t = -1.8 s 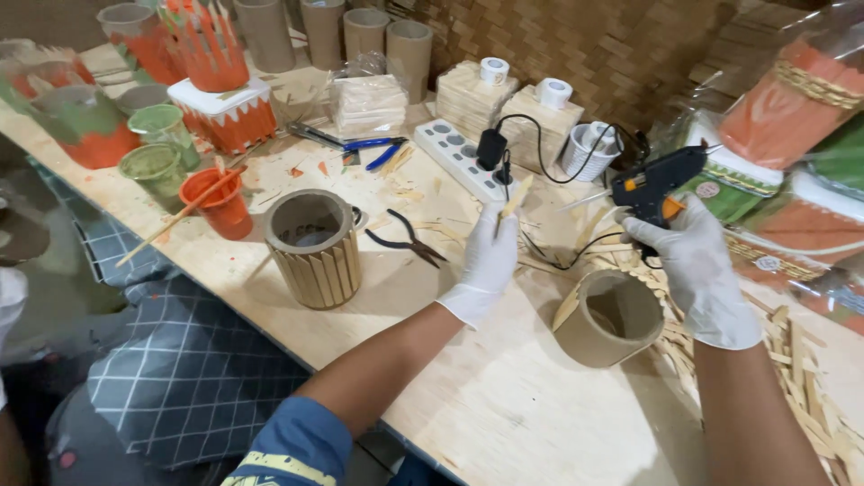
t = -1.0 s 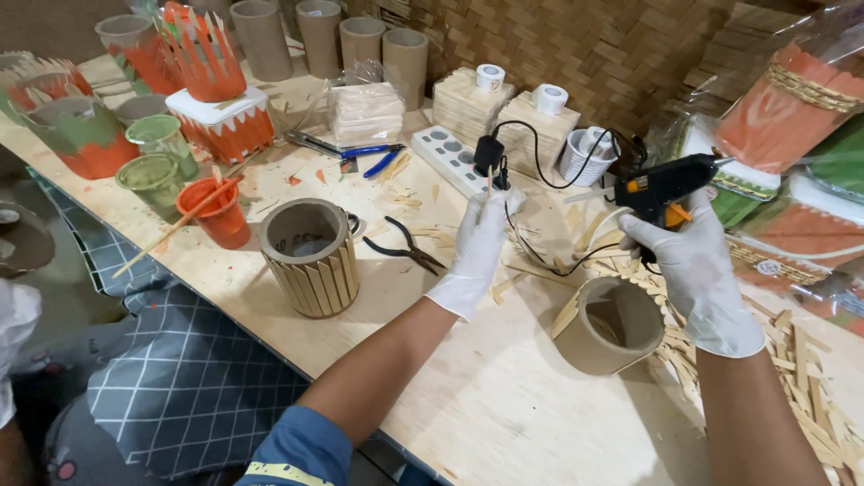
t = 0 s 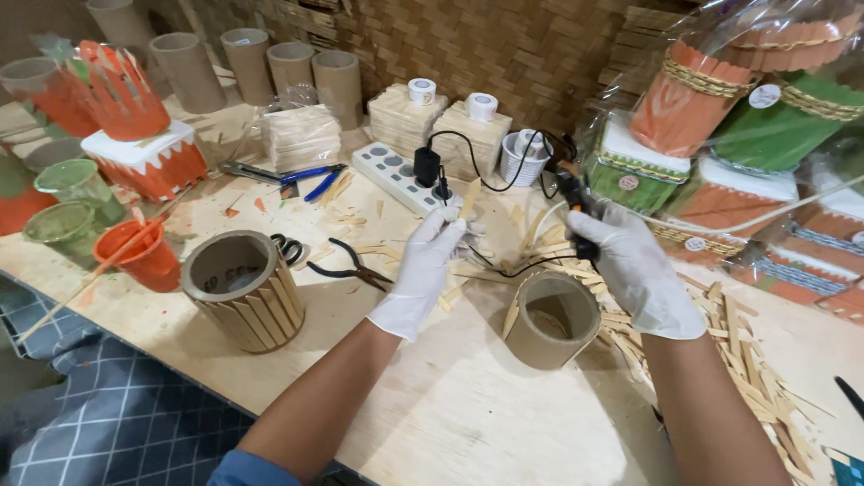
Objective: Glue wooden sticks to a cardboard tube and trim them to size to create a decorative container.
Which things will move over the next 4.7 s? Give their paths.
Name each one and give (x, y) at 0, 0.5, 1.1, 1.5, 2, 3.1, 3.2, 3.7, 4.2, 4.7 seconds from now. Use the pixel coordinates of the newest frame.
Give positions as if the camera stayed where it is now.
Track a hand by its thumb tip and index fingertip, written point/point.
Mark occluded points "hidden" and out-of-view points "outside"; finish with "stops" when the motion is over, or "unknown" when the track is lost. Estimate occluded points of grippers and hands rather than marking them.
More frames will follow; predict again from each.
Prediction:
black hot glue gun: (576, 200) (581, 207) (552, 226) (539, 240) (539, 239) (585, 205) (582, 203) (551, 223) (543, 234) (542, 233)
pointed wooden stick: (468, 203) (447, 191) (437, 208) (462, 248) (470, 255) (460, 213) (457, 205) (476, 214) (487, 220) (487, 221)
left hand: (462, 223)/(462, 216) (448, 217)/(453, 205) (454, 220)/(453, 208) (484, 244)/(483, 216) (474, 248)/(473, 237) (459, 244)/(460, 230) (458, 237)/(468, 233) (475, 241)/(474, 230) (483, 249)/(483, 240) (481, 249)/(482, 240)
right hand: (558, 214)/(567, 201) (536, 219)/(559, 224) (518, 235)/(534, 230) (520, 257)/(536, 238) (526, 251)/(539, 237) (554, 217)/(580, 198) (554, 218)/(579, 197) (519, 234)/(534, 220) (525, 245)/(544, 234) (523, 248)/(547, 242)

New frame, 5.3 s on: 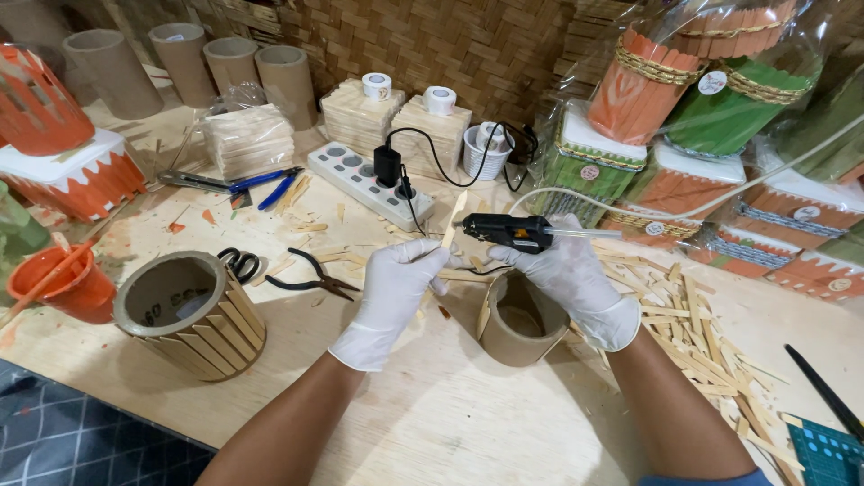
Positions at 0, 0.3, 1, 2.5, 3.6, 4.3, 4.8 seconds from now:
black hot glue gun: (509, 231) (506, 232) (542, 203) (500, 245) stops
cardboard tube partly covered with sticks: (521, 319) (521, 319) (521, 319) (521, 319) (521, 319) (530, 329) (589, 460)
pointed wooden stick: (454, 221) (452, 222) (434, 210) (444, 206) outside outside outside
left hand: (449, 251)/(449, 242) (446, 252)/(444, 240) (429, 241)/(434, 231) (442, 238)/(433, 223) outside (527, 381)/(535, 340) outside/(581, 459)
right hand: (488, 249)/(519, 247) (490, 254)/(525, 255) (510, 220)/(521, 202) (543, 273)/(538, 263) outside outside outside

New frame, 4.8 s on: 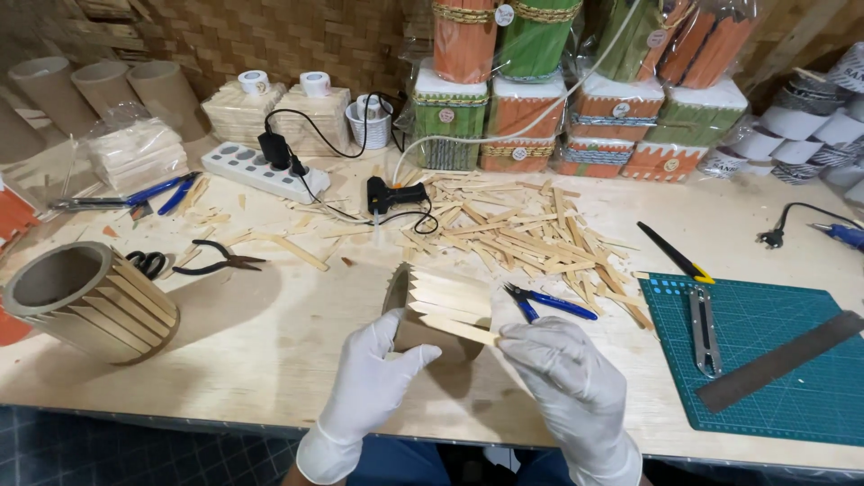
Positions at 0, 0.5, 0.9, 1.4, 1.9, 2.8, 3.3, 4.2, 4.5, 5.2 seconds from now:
cardboard tube partly covered with sticks: (439, 315) (446, 324) (444, 329) (444, 341) (440, 345) (443, 359) (446, 356) (441, 346) (447, 346) (440, 346)
pointed wooden stick: (459, 329) (443, 343) (440, 349) (439, 365) (435, 373) (441, 398) (443, 392) (449, 376) stops
left hand: (438, 347)/(437, 318) (440, 361)/(435, 320) (426, 358)/(437, 324) (421, 361)/(428, 339) (417, 368)/(422, 356) (427, 390)/(421, 384) (427, 386)/(429, 364) (441, 379)/(432, 352) (451, 395)/(435, 347) (451, 383)/(436, 363)
right hand: (498, 365)/(506, 348) (489, 353)/(484, 345) (491, 357)/(482, 352) (489, 375)/(482, 371) (481, 391)/(479, 378) (475, 395)/(471, 358) (477, 390)/(477, 352) (478, 374)/(471, 346) (481, 375)/(478, 342) (482, 400)/(495, 377)

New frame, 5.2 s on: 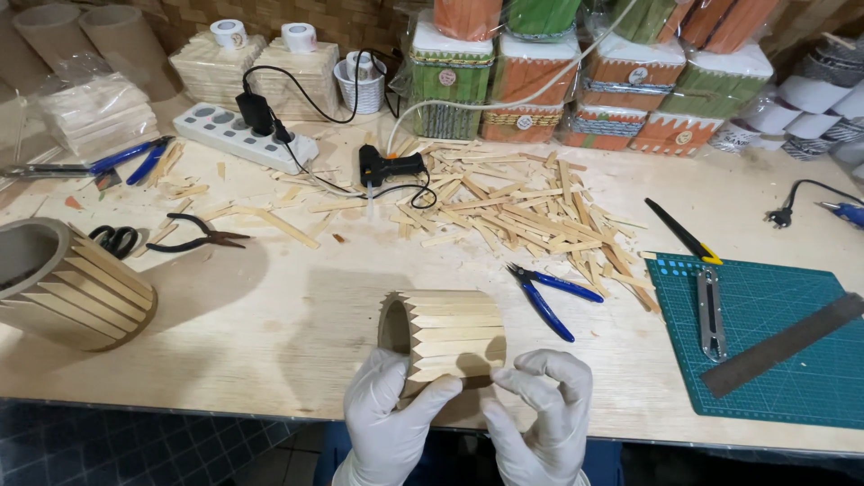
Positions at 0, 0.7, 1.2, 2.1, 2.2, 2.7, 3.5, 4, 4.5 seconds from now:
cardboard tube partly covered with sticks: (443, 339) (323, 237) (346, 213) stops
left hand: (455, 377)/(438, 356) (357, 261)/(334, 274) (382, 233)/(357, 224) (418, 313)/(430, 293) (410, 302)/(429, 292) (402, 283)/(415, 276) stops
right hand: (490, 399)/(503, 373) (589, 338)/(596, 328) (579, 343)/(582, 327) (585, 337)/(590, 332) (625, 314)/(623, 302) (680, 196)/(736, 146) (578, 242)/(582, 231) (562, 198)/(566, 193) (558, 192)/(561, 189)

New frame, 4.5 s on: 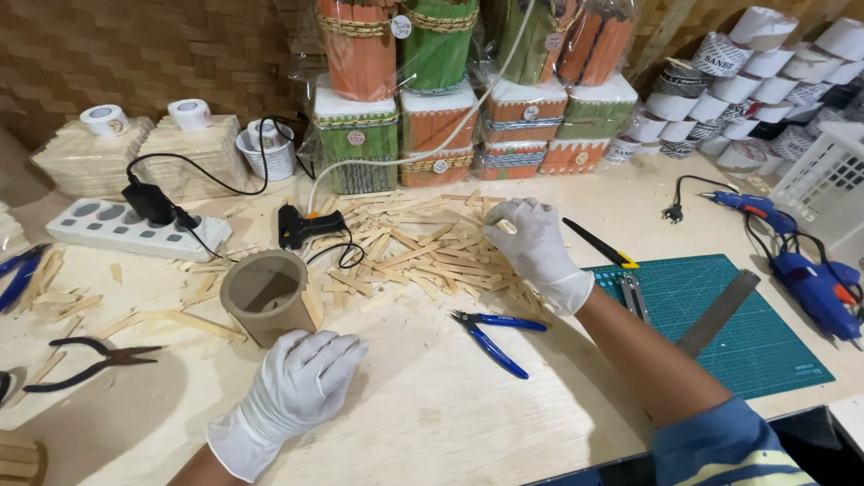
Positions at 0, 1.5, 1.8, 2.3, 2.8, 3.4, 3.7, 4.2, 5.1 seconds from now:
cardboard tube partly covered with sticks: (271, 298) (271, 298) (271, 298) (271, 298) (278, 294) (358, 386) (389, 435) (394, 429) (383, 439)
pointed wooden stick: hidden hidden hidden hidden hidden (360, 397) (393, 440) (400, 441) (394, 462)
rounded wooden craft stick: hidden (422, 315) (419, 314) (450, 399) (463, 420) (419, 412) (419, 452) (413, 452) (405, 470)
left hand: (348, 363)/(362, 349) (389, 321)/(386, 322) (379, 319)/(373, 326) (344, 420)/(360, 407) (296, 319)/(269, 297) (360, 436)/(351, 395) (388, 477)/(384, 423) (390, 473)/(376, 420) (390, 482)/(370, 445)
right hand: (482, 229)/(485, 225) (454, 323)/(457, 327) (455, 315)/(457, 311) (500, 408)/(502, 428) (502, 445)/(501, 467) (471, 429)/(471, 439) (474, 443)/(490, 468) (467, 448)/(483, 473) (461, 451)/(479, 472)

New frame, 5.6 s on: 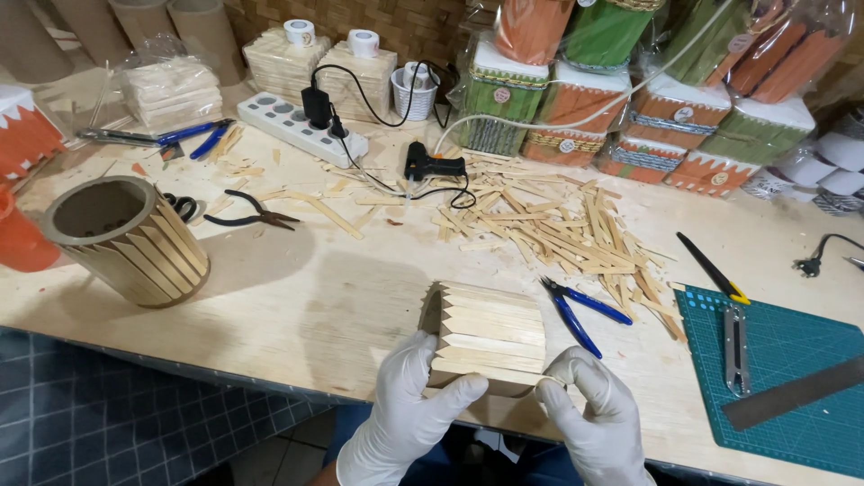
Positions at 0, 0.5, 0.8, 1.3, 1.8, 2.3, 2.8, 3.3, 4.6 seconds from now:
cardboard tube partly covered with sticks: (483, 339) (484, 343) (489, 344) (472, 338) (430, 326) (427, 321) (434, 316) (436, 321) (440, 329)
pointed wooden stick: (489, 358) (487, 365) (492, 365) (474, 356) (431, 340) (429, 341) (438, 342) (441, 348) (448, 360)
rounded wooden craft stick: (491, 373) (489, 379) (491, 379) (483, 369) (442, 351) (443, 353) (453, 353) (456, 357) (461, 368)
blue-handled flush cutters: (578, 308) (578, 308) (578, 308) (578, 308) (575, 304) (595, 304) (530, 389) (532, 373) (533, 385)
left hand: (482, 377)/(473, 339) (480, 383)/(474, 343) (478, 379)/(481, 345) (460, 366)/(455, 341) (420, 356)/(408, 341) (418, 359)/(402, 335) (430, 363)/(410, 346) (436, 363)/(417, 349) (442, 373)/(424, 356)
right hand: (542, 382)/(549, 402) (541, 383)/(554, 405) (545, 382)/(556, 406) (559, 379)/(554, 356) (564, 339)/(596, 288) (599, 328)/(615, 294) (555, 417)/(534, 377) (549, 391)/(506, 351) (534, 392)/(517, 369)

